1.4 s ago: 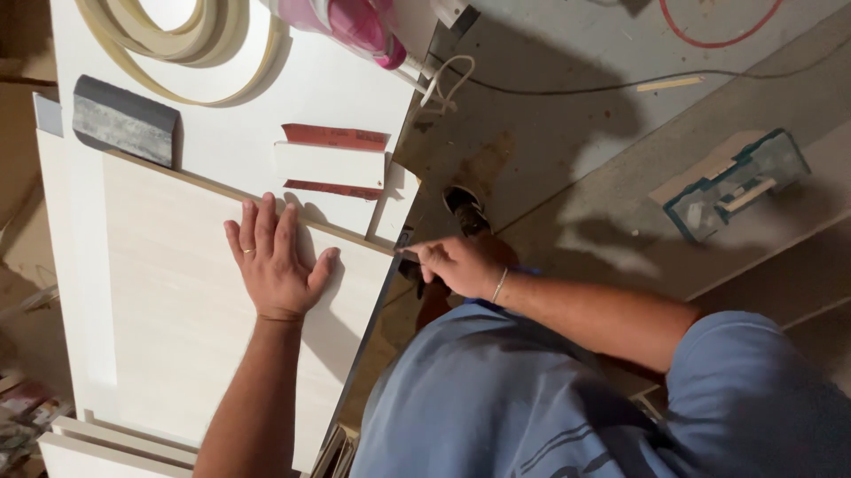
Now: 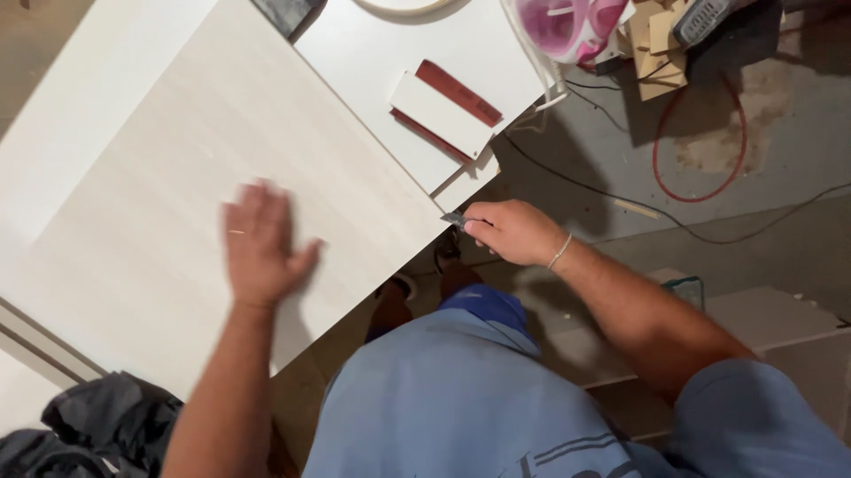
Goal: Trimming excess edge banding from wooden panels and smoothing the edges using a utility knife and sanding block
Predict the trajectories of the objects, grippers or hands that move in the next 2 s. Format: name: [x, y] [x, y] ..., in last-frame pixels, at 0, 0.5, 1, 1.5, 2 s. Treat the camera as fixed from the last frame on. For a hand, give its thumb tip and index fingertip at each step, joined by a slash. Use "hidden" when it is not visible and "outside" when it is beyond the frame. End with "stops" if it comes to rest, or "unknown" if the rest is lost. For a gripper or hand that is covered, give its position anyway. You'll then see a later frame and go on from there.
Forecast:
utility knife with orange trim: [468, 226] [491, 260] [496, 249] [467, 227] [467, 219]
left hand: [319, 242]/[285, 196] [245, 226]/[192, 188] [245, 223]/[192, 184] [233, 234]/[187, 186] [231, 231]/[183, 184]

